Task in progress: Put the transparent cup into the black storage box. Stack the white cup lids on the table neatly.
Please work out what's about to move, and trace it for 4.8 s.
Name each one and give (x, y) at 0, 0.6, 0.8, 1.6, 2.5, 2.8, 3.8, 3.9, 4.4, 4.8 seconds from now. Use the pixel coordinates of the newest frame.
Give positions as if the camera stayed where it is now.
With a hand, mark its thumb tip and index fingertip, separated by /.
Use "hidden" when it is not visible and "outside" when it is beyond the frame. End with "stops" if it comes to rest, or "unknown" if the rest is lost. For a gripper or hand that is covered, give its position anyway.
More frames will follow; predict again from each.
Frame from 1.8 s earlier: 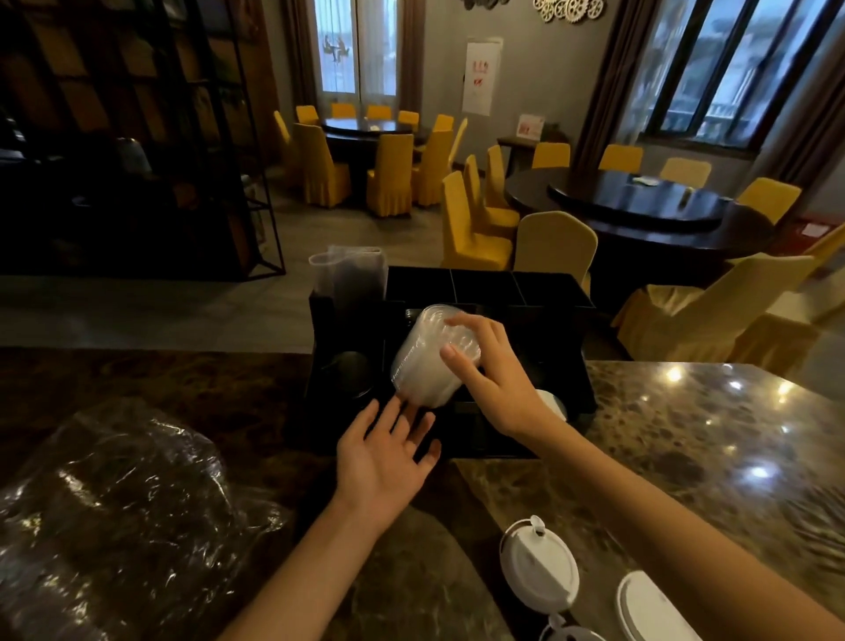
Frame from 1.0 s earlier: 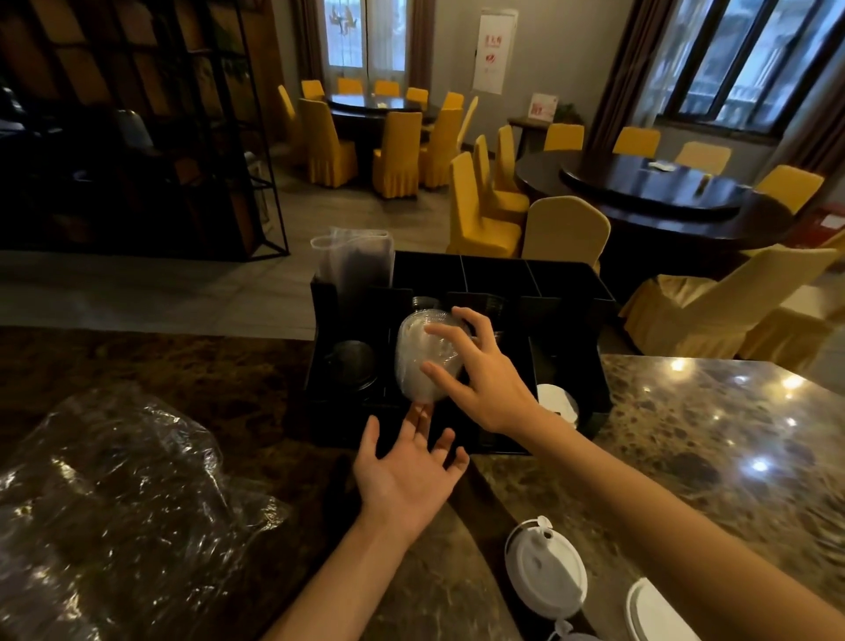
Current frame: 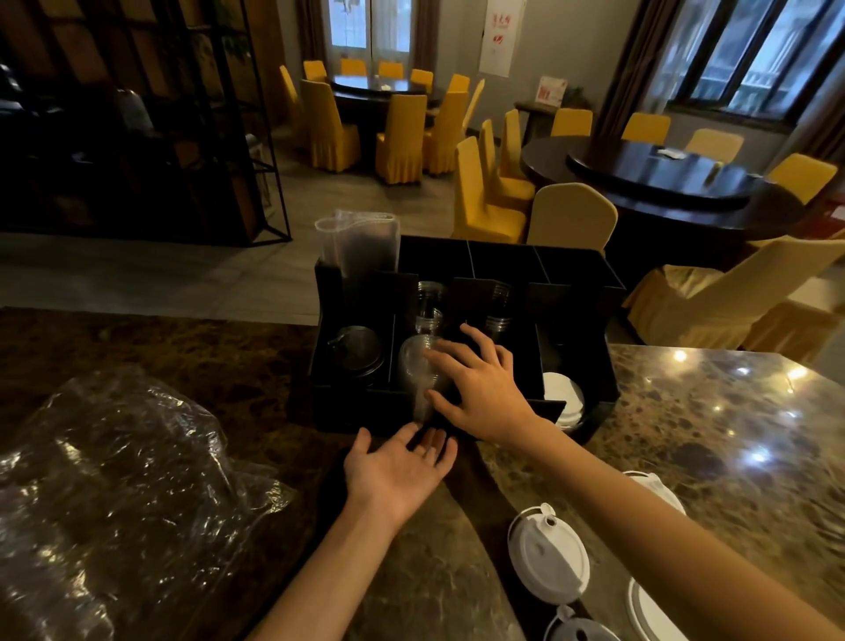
white cup lid: (548, 555) (548, 555) (548, 555) (548, 555) (560, 548) outside outside outside outside outside
left hand: (372, 422)/(418, 428) (389, 417)/(424, 419) (407, 426)/(427, 419) (506, 562)/(522, 492) (537, 533)/(531, 487) outside/(575, 579) outside/(548, 590) outside/(559, 596) outside/(662, 606) outside
right hand: (427, 391)/(426, 349) (428, 402)/(427, 345) (442, 404)/(441, 341) (589, 611)/(620, 551) (544, 594)/(580, 516) outside/(613, 592) outside/(603, 624) outside/(609, 629) outside/(728, 619) outside

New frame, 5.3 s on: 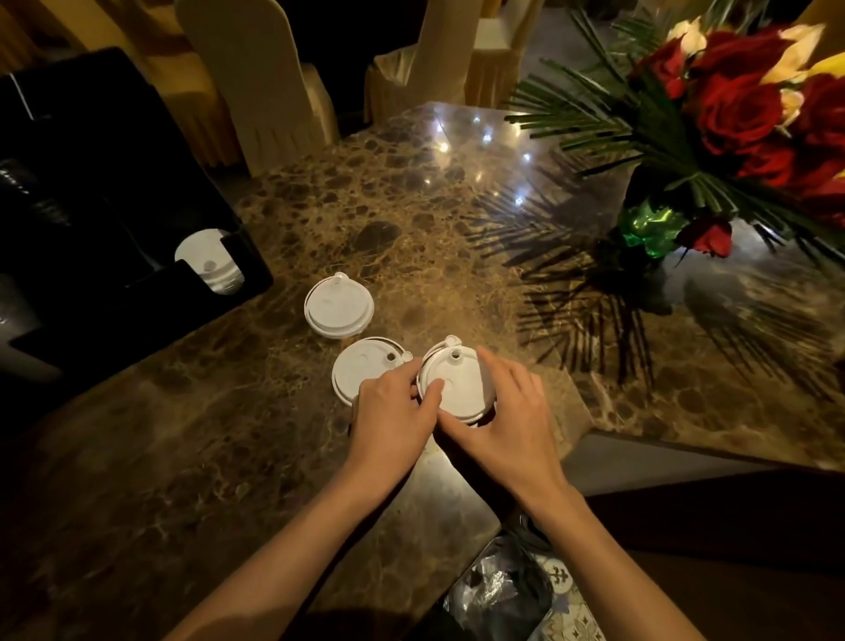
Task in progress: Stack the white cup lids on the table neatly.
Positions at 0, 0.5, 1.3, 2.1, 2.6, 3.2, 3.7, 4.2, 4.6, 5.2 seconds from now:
white cup lid: (457, 382) (455, 381) (364, 362) (361, 364) (336, 290) (330, 305) (310, 330) (197, 321) (37, 379) outside
left hand: (441, 376)/(439, 372) (449, 385)/(436, 357) (339, 344)/(349, 327) (338, 357)/(334, 340) (318, 295)/(316, 286) (322, 311)/(305, 297) (311, 349)/(284, 323) (193, 419)/(150, 306) (26, 544)/outside outside
right hand: (436, 409)/(475, 350) (435, 412)/(472, 350) (384, 367)/(402, 362) (381, 369)/(390, 358) (357, 285)/(355, 272) (342, 285)/(341, 272) (322, 310)/(327, 296) (127, 395)/(196, 259) outside/(4, 252) outside

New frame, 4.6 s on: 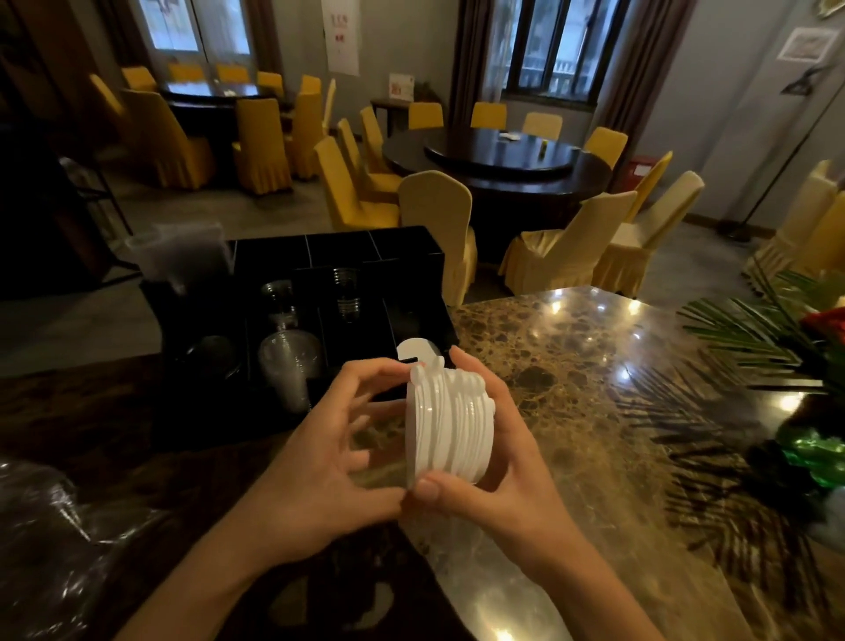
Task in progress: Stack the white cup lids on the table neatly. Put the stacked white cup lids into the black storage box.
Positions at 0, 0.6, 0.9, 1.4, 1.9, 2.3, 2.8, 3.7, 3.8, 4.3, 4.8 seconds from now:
white cup lid: (481, 426) (430, 444) (405, 437) (411, 435) (393, 393) (412, 293) (439, 280) (424, 313) (421, 313) (416, 332) (415, 342)
left hand: (431, 516)/(416, 368) (372, 522)/(372, 362) (354, 534)/(355, 354) (344, 526)/(349, 342) (383, 385)/(370, 327) (376, 288)/(381, 273) (409, 291)/(410, 283) (385, 346)/(409, 348) (383, 355)/(413, 359) (385, 377)/(421, 374) (377, 395)/(421, 388)
right hand: (412, 484)/(454, 353) (370, 486)/(397, 345) (345, 495)/(371, 339) (345, 499)/(368, 339) (380, 468)/(370, 314) (437, 342)/(448, 266) (460, 317)/(454, 264) (442, 340)/(434, 304) (438, 341)/(432, 305) (433, 361)/(429, 329) (435, 380)/(425, 350)

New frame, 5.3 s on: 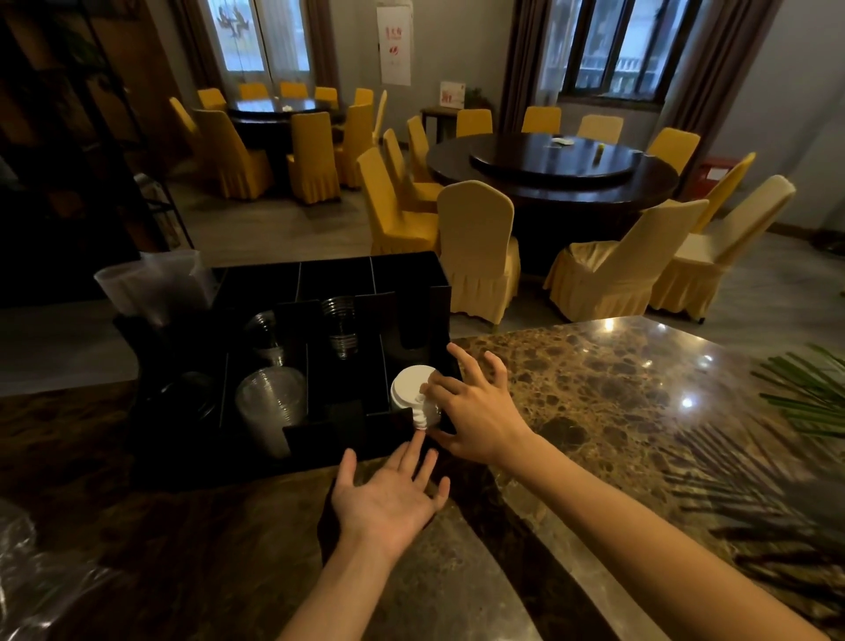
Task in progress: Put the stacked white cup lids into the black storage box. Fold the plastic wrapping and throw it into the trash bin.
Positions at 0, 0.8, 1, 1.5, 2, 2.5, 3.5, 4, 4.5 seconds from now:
clear plastic wrapping: (37, 579) (37, 579) (37, 579) (6, 604) (64, 598) (16, 634) outside outside outside
left hand: (360, 442)/(415, 436) outside/(103, 473) outside outside outside outside outside outside outside
right hand: (430, 430)/(424, 384) (206, 496)/(207, 418) (44, 549)/(59, 456) outside outside outside outside outside outside

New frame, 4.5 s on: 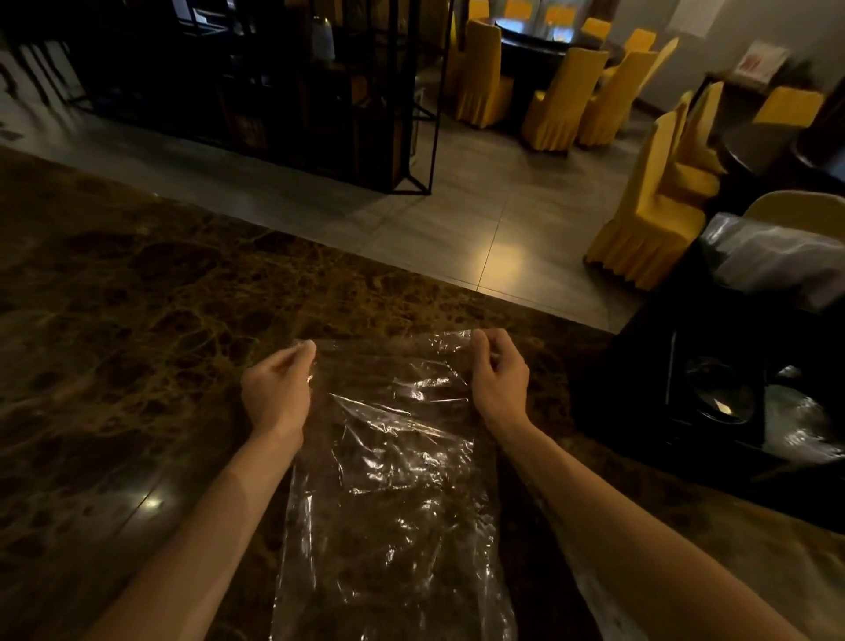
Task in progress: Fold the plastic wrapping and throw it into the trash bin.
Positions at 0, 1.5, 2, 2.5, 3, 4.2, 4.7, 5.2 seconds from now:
clear plastic wrapping: (393, 482) (343, 439) (362, 484) (375, 485) (384, 485) (370, 479) (381, 482) (405, 430)
left hand: (308, 344)/(311, 343) (198, 405)/(196, 403) (225, 429)/(246, 467) (244, 427)/(253, 441) (305, 424)/(281, 372) (330, 533)/(348, 474) (405, 394)/(402, 361) (396, 342)/(390, 339)
right hand: (477, 332)/(467, 339) (470, 422)/(466, 409) (473, 439)/(472, 423) (505, 422)/(500, 398) (475, 376)/(477, 346) (425, 519)/(427, 461) (376, 580)/(376, 533) (396, 572)/(416, 515)

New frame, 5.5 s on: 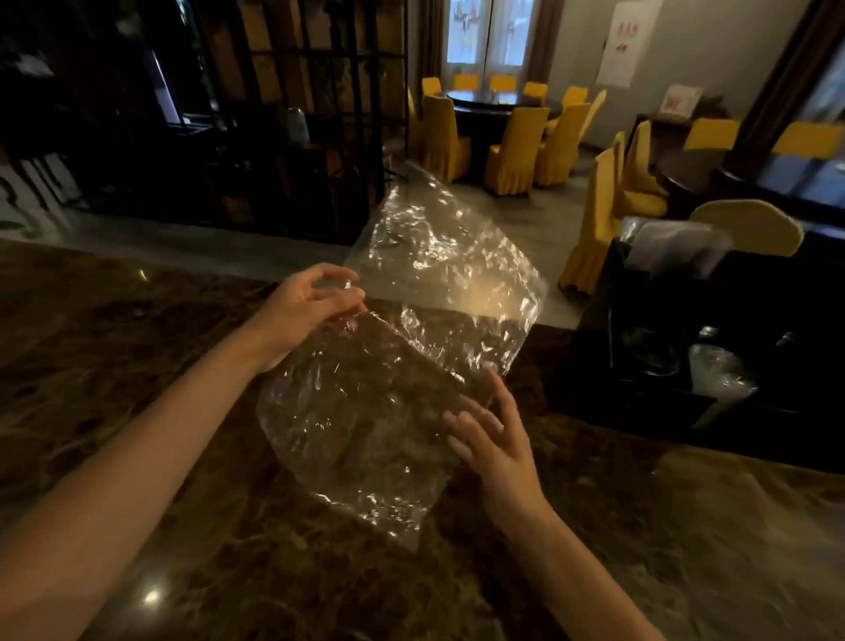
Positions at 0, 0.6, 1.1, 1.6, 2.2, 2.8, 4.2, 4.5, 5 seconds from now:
clear plastic wrapping: (403, 350) (425, 380) (438, 411) (489, 401) (465, 402) (439, 380) (455, 447) (456, 436) (595, 552)
left hand: (361, 297)/(359, 279) (340, 374)/(347, 318) (334, 376)/(346, 339) (365, 373)/(375, 353) (431, 342)/(446, 310) (381, 371)/(388, 299) (412, 372)/(416, 365) (406, 368)/(408, 368) (520, 488)/(524, 474)
right hand: (459, 416)/(484, 369) (514, 386)/(520, 336) (563, 387)/(553, 363) (589, 329)/(582, 326) (610, 299)/(641, 247) (537, 394)/(537, 341) (450, 401)/(459, 406) (523, 442)/(519, 416) (670, 582)/(665, 552)

